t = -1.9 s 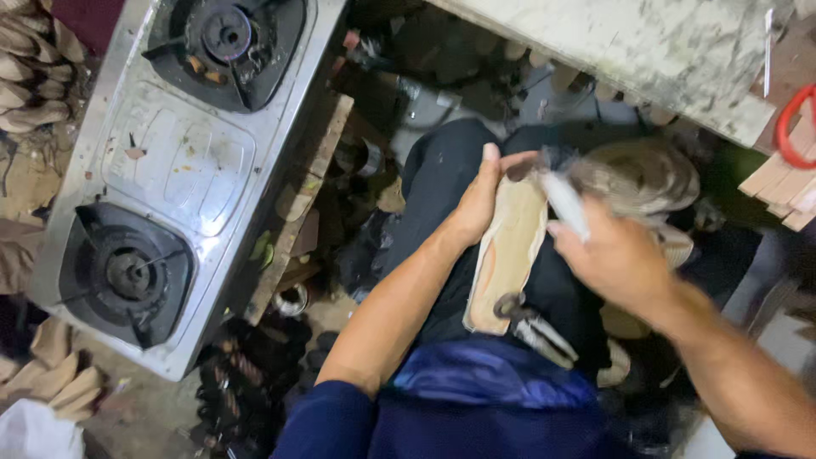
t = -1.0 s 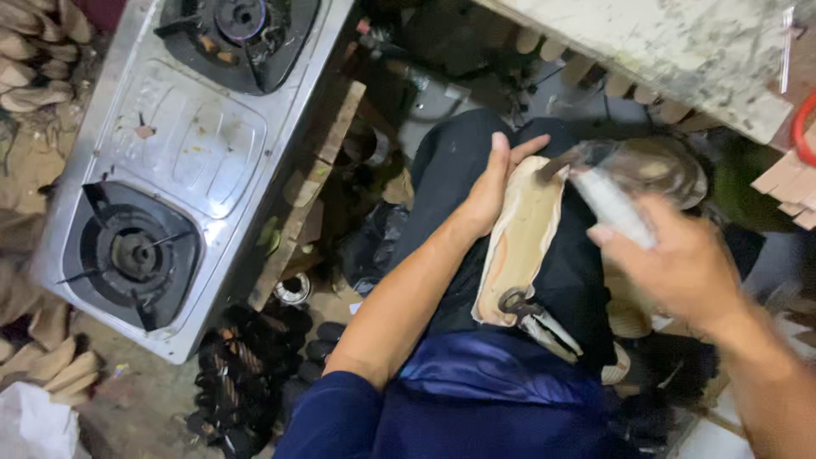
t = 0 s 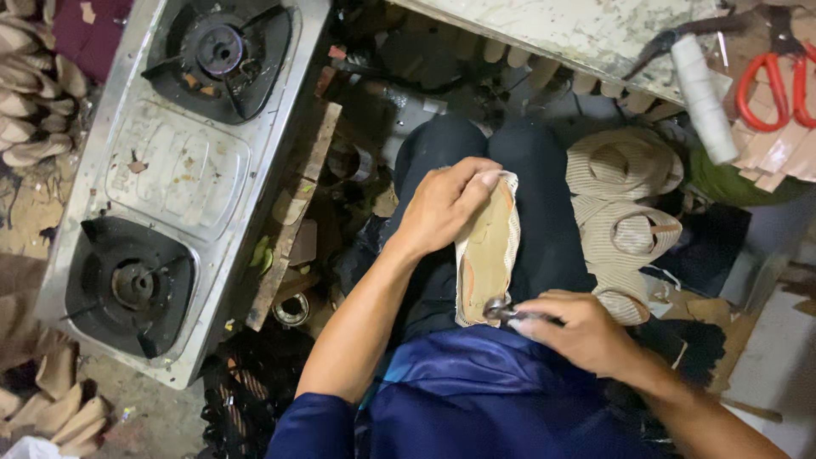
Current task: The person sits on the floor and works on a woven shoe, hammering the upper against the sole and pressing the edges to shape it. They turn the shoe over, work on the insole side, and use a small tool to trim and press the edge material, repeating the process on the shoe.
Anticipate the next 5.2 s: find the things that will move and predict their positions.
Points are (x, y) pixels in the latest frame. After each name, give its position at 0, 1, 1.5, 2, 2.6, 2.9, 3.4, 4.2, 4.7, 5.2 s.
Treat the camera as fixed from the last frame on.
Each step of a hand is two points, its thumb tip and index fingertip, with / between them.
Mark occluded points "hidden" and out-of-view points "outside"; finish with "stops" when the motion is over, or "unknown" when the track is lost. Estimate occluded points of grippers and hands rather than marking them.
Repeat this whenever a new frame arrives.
beige woven shoe on a wooden last: (487, 249) (582, 283) (534, 250) (469, 202) (495, 220) (487, 220) (491, 236) (493, 242) (490, 243) (483, 249)
metal pincers with white wrapped handles: (520, 315) (622, 301) (576, 279) (500, 201) (550, 246) (525, 225) (541, 264) (531, 279) (493, 261) (498, 269)
left hand: (494, 182)/(498, 169) (583, 300)/(589, 249) (541, 266)/(532, 216) (442, 197)/(454, 152) (499, 245)/(494, 188) (486, 239)/(490, 178) (488, 258)/(486, 209) (487, 272)/(489, 226) (465, 254)/(471, 209) (466, 273)/(473, 226)
right hand: (530, 327)/(525, 313) (661, 333)/(629, 300) (579, 304)/(582, 259) (523, 234)/(513, 187) (561, 286)/(541, 244) (547, 265)/(531, 206) (542, 303)/(526, 258) (536, 323)/(524, 269) (498, 294)/(498, 245) (503, 304)/(499, 253)

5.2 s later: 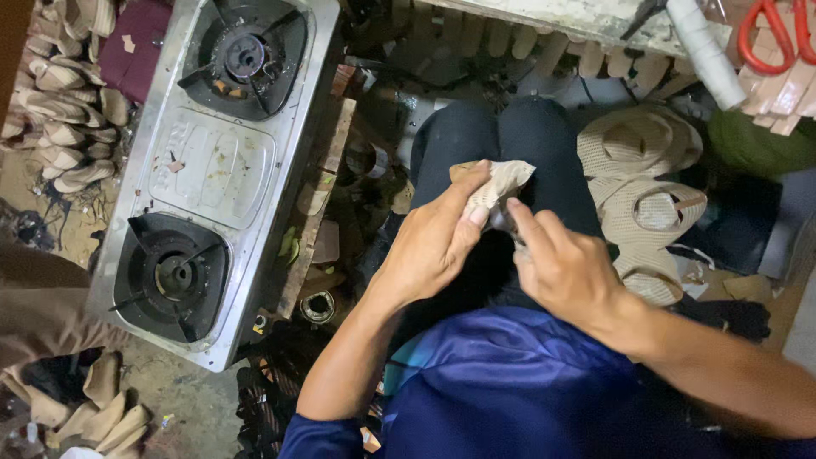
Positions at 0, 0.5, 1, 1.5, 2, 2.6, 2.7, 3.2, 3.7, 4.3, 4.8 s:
beige woven shoe on a wooden last: (493, 189) (493, 197) (497, 189) (499, 184) (500, 193) (498, 186) (496, 187) (486, 193) (487, 192) (490, 195) (465, 253)
metal pincers with white wrapped handles: (513, 226) (512, 260) (523, 244) (509, 249) (531, 269) (504, 252) (501, 252) (493, 243) (533, 238) (511, 282) (585, 147)
left hand: (479, 213)/(483, 168) (472, 235)/(475, 196) (479, 228)/(481, 181) (475, 225)/(482, 186) (477, 248)/(485, 208) (471, 227)/(478, 195) (464, 227)/(473, 197) (449, 226)/(452, 189) (445, 221)/(448, 184) (458, 248)/(467, 207) (421, 226)/(444, 211)
right hand: (519, 250)/(510, 198) (523, 281)/(497, 274) (520, 260)/(506, 241) (516, 269)/(509, 240) (527, 280)/(516, 288) (512, 268)/(513, 261) (504, 268)/(506, 260) (503, 253)/(496, 247) (513, 245)/(506, 250) (502, 286)/(499, 289) (578, 166)/(590, 168)

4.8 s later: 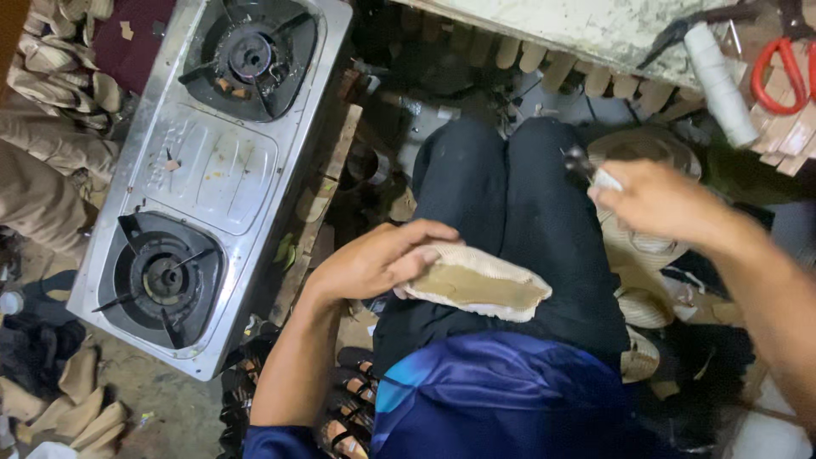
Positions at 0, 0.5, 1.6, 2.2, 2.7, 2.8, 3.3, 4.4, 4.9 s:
beige woven shoe on a wooden last: (474, 280) (473, 251) (520, 221) (519, 221) (520, 216) (519, 220) (522, 218) (521, 226) (545, 261)
hammer with white wrapped handle: (711, 70) (711, 70) (593, 216) (758, 205) (755, 175) (589, 175) (638, 135) (592, 173) (675, 218)
metal pincers with white wrapped handles: (597, 175) outside (618, 14) stops
left hand: (431, 250)/(453, 234) (433, 204)/(425, 182) (544, 140)/(544, 136) (539, 145)/(540, 136) (516, 103)/(545, 129) (518, 104)/(545, 130) (508, 104)/(547, 122) (508, 114)/(541, 123) (556, 231)/(559, 211)
right hand: (589, 194)/(600, 196) outside (596, 234)/(615, 211) (646, 204)/(666, 177) (661, 162)/(675, 146) (592, 193)/(607, 176) (627, 181)/(642, 158) (590, 204)/(613, 179) (675, 259)/(681, 198)

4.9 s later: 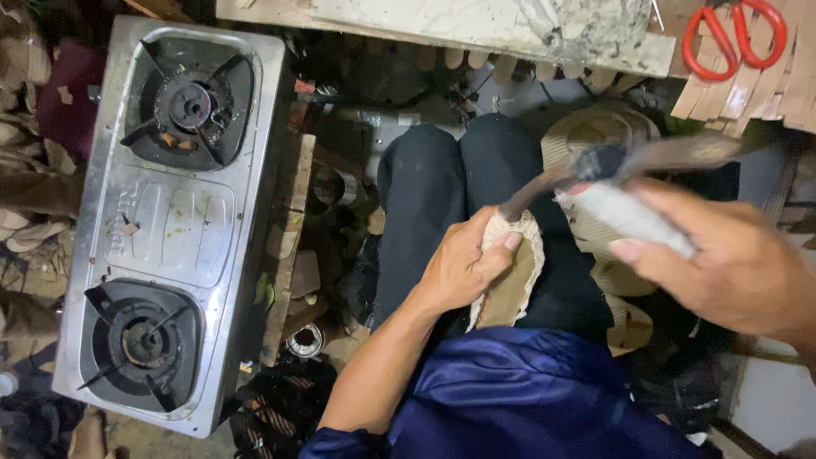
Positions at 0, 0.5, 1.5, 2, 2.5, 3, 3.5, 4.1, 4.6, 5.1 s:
beige woven shoe on a wooden last: (507, 270) (480, 284) (463, 233) (450, 266) (485, 278) (500, 274) (506, 277) (469, 257) (467, 249) (454, 237)
hammer with white wrapped handle: (622, 210) (658, 59) (656, 48) stops
left hand: (512, 240)/(514, 217) (471, 245)/(476, 209) (353, 173)/(377, 121) (370, 179)/(412, 170) (449, 255)/(469, 204) (501, 291)/(499, 206) (517, 282)/(513, 206) (466, 248)/(454, 185) (457, 242)/(442, 181) (445, 228)/(431, 169)
right hand: (628, 252)/(624, 190) (649, 104)/(671, 61) (529, 287)/(487, 239) (495, 367)/(509, 305) (487, 294)/(490, 218) (511, 267)/(515, 213) (525, 248)/(530, 243) (597, 155)/(607, 146) (693, 351)/(672, 310) (569, 134)/(575, 76)

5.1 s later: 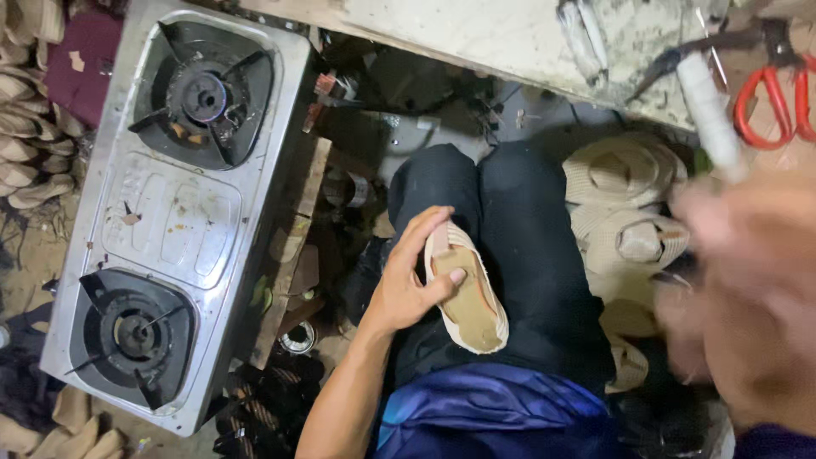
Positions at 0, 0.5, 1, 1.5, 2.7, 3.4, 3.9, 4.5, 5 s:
beige woven shoe on a wooden last: (465, 288) (470, 304) (492, 305) (528, 331) (547, 298) (381, 187) (149, 31) (369, 208) (502, 236)
metal pincers with white wrapped handles: (583, 36) (588, 31) (568, 312) (602, 334) (622, 340) (530, 331) (537, 309) (515, 311) (499, 279)
left hand: (457, 277)/(450, 212) (476, 312)/(460, 233) (499, 297)/(485, 223) (531, 328)/(537, 255) (503, 365)/(507, 293) (382, 285)/(343, 206) (203, 76)/(67, 12) (331, 285)/(313, 212) (445, 264)/(456, 231)
right hand: (619, 253)/(639, 198) (595, 46)/(608, 29) (584, 335)/(580, 327) (589, 347)/(590, 355) (619, 342)/(596, 329) (533, 331)/(520, 319) (538, 312)/(528, 298) (506, 318)/(508, 321) (498, 295)/(486, 273)

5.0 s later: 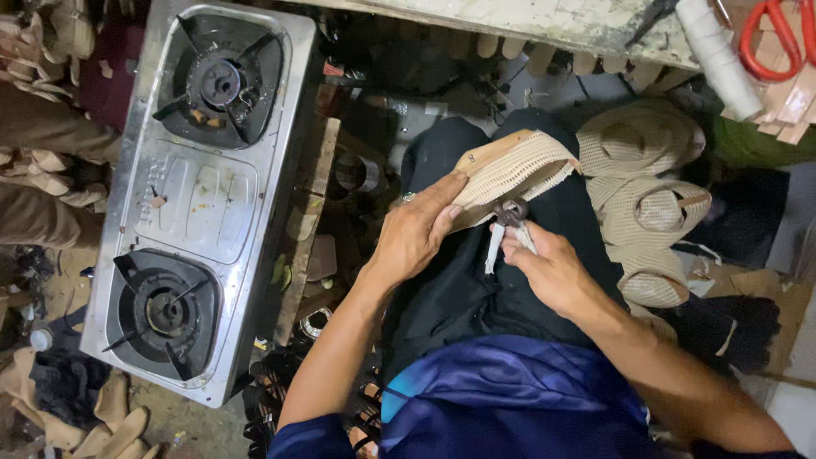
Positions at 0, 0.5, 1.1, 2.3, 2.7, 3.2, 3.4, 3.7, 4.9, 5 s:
beige woven shoe on a wooden last: (507, 179) (505, 179) (522, 165) (526, 167) (525, 165) (506, 172) (507, 167) stops
metal pincers with white wrapped handles: (509, 229) (501, 229) (523, 213) (559, 203) (580, 201) (540, 199) (508, 245) (502, 241) (515, 215) (513, 211)
left hand: (453, 211)/(461, 178) (470, 219)/(479, 187) (496, 194)/(508, 160) (517, 182)/(530, 140) (507, 181)/(527, 134) (462, 214)/(473, 161) (462, 216)/(471, 163) (465, 227)/(479, 172) (465, 209)/(486, 163) (465, 209)/(488, 165)
right hand: (509, 246)/(496, 228) (514, 256)/(508, 215) (536, 234)/(532, 201) (562, 223)/(562, 196) (562, 197)/(569, 183) (540, 215)/(556, 216) (509, 244)/(499, 242) (507, 256)/(495, 235) (515, 229)/(524, 222) (513, 228)/(521, 219)

